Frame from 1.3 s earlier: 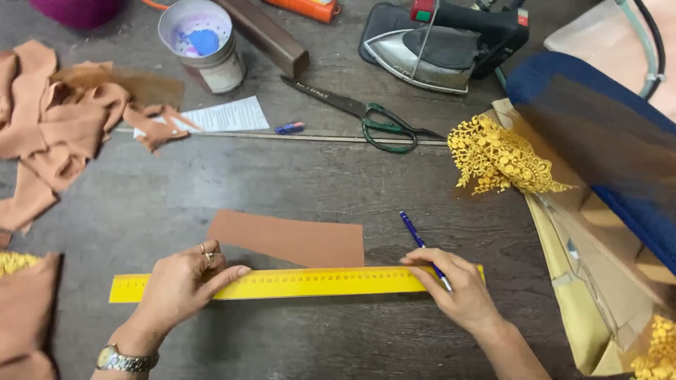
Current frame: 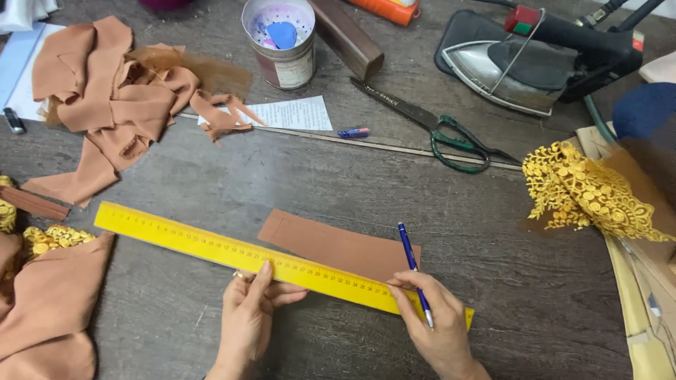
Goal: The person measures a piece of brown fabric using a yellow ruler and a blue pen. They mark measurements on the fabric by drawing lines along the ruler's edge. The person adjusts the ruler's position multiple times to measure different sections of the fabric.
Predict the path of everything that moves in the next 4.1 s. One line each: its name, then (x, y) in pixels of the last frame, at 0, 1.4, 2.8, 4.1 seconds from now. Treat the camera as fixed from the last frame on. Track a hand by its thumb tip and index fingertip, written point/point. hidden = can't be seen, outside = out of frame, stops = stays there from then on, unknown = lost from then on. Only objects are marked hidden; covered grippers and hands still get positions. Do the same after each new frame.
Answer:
yellow ruler: (280, 267) (346, 244) (384, 262) (384, 264)
blue pen: (416, 274) (548, 273) hidden hidden
left hand: (268, 265)/(278, 265) (188, 211)/(185, 209) (228, 198)/(223, 206) (230, 197)/(226, 205)
right hand: (394, 295)/(398, 273) (505, 281)/(527, 268) (546, 313)/(557, 309) (552, 318)/(563, 315)

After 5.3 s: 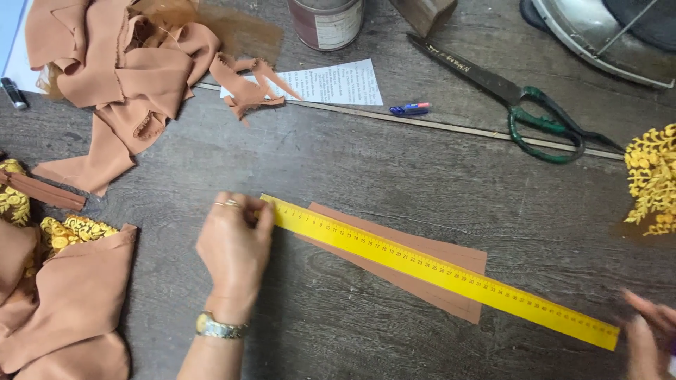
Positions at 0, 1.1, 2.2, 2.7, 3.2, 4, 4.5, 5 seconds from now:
yellow ruler: (435, 271) (417, 269) (405, 259) stops
blue pen: hidden (436, 197) (357, 168) (355, 168) (345, 166) (355, 167) stops
left hand: (270, 207)/(264, 215) (326, 261)/(319, 228) (339, 269)/(334, 228) stops
right hand: (635, 321)/(623, 298) (434, 195)/(419, 161) (345, 171)/(343, 172) (341, 171)/(340, 173) (333, 170)/(333, 172) (340, 169)/(342, 172) (343, 163)/(345, 166) (337, 169)/(340, 172)

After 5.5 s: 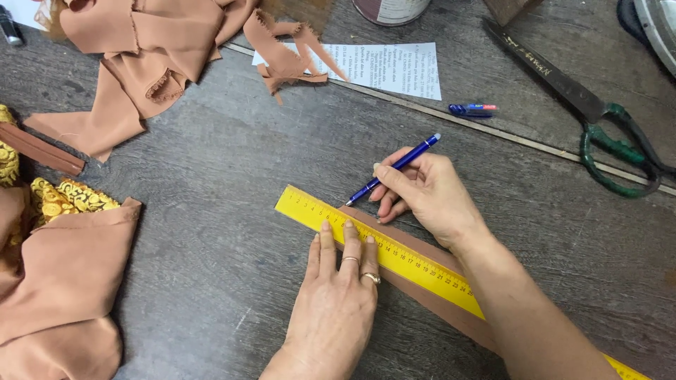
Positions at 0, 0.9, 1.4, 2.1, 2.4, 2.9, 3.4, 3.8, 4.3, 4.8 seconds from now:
yellow ruler: (450, 286) (450, 288) (450, 287) (451, 287) (450, 287) (451, 287) (463, 293) (483, 305) (491, 314) (487, 303)
blue pen: (394, 169) (399, 173) (403, 173) (411, 176) (416, 179) (416, 177) (506, 207) outside outside outside
left hand: (370, 282)/(369, 238) (369, 282)/(369, 239) (370, 281)/(368, 238) (369, 281)/(368, 238) (370, 283)/(368, 237) (369, 284)/(369, 237) (363, 284)/(372, 240) (358, 277)/(375, 239) (376, 276)/(379, 245) (301, 207)/(283, 200)
right hand: (375, 170)/(375, 175) (381, 173)/(382, 178) (384, 173)/(386, 179) (392, 176)/(395, 183) (397, 179)/(399, 185) (398, 178)/(399, 185) (484, 206)/(474, 206) outside/(637, 369) outside outside

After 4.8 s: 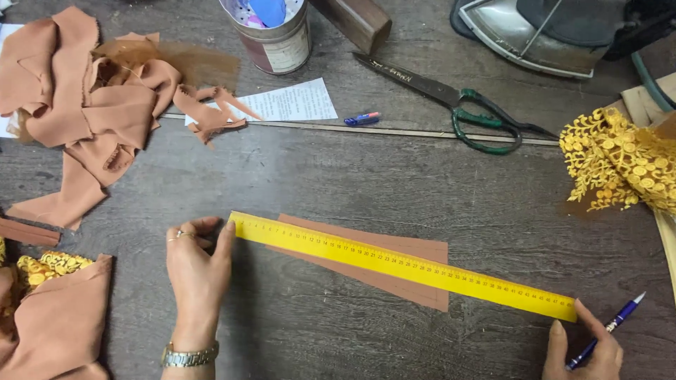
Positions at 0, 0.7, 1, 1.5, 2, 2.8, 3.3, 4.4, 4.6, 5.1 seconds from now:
yellow ruler: (399, 265) (399, 262) (399, 261) (399, 260) (399, 260) (390, 261) (385, 263) stops
blue pen: (606, 331) (591, 329) (590, 326) (590, 323) (591, 323) (358, 187) (340, 181) (320, 179) (324, 180) (332, 181)
left hand: (232, 225)/(218, 224) (229, 220)/(224, 225) (228, 221)/(224, 226) (227, 224)/(225, 225) (229, 223)/(225, 225) (340, 286)/(327, 243) (347, 288)/(337, 247) (346, 283)/(338, 244) stops
right hand: (557, 324)/(581, 309) (557, 323)/(568, 308) (556, 320)/(570, 305) (558, 319)/(568, 304) (556, 319)/(567, 304) (353, 180)/(340, 190) (329, 174)/(329, 187) (306, 174)/(314, 188) (309, 175)/(318, 189) (317, 177)/(325, 189)

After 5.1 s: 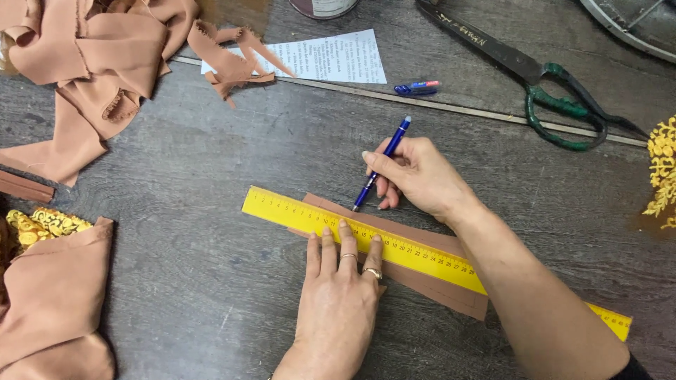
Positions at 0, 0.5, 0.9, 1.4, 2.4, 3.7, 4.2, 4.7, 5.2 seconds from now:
yellow ruler: (430, 262) (430, 261) (430, 261) (432, 263) (444, 268) (444, 262) (444, 262) (441, 262) (439, 263)
blue pen: (382, 165) (396, 168) (399, 169) (533, 241) (599, 343) (599, 330) (599, 330) (600, 330) (576, 270)
left hand: (383, 281)/(376, 236) (384, 279)/(378, 236) (383, 279)/(379, 235) (381, 282)/(378, 236) (246, 195)/(238, 206) (249, 199)/(243, 211) (248, 199)/(242, 210) (402, 286)/(392, 249) (412, 297)/(408, 246)
right hand: (365, 157)/(371, 174) (377, 160)/(381, 178) (381, 160)/(386, 180) (511, 237)/(495, 220) (578, 338)/(579, 319) (579, 323)/(575, 309) (579, 322)/(576, 309) (581, 324)/(576, 310) (558, 259)/(537, 246)

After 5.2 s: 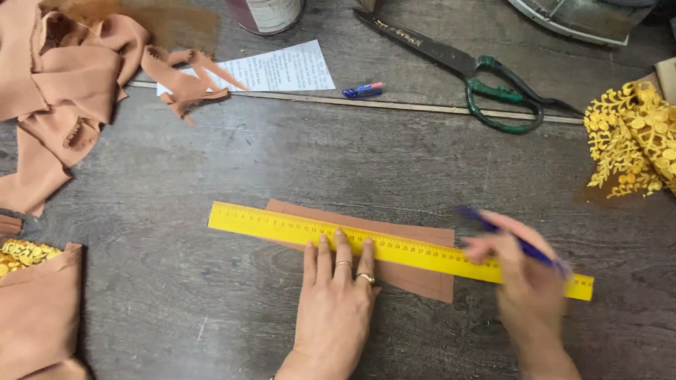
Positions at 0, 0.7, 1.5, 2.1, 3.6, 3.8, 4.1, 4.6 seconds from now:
blue pen: (512, 241) (366, 168) (357, 167) (373, 170) (532, 295) stops
left hand: (376, 285)/(367, 238) (371, 278)/(365, 238) (372, 277)/(366, 237) (372, 277)/(365, 237) (356, 271)/(351, 249) (218, 214)/(205, 211) (204, 213)/(199, 222) (204, 216)/(201, 226)
right hand: (496, 232)/(479, 223) (353, 157)/(354, 173) (342, 158)/(347, 174) (358, 160)/(364, 176) (507, 302)/(505, 284) (508, 301)/(505, 287) (507, 302)/(505, 287) (510, 295)/(507, 282)

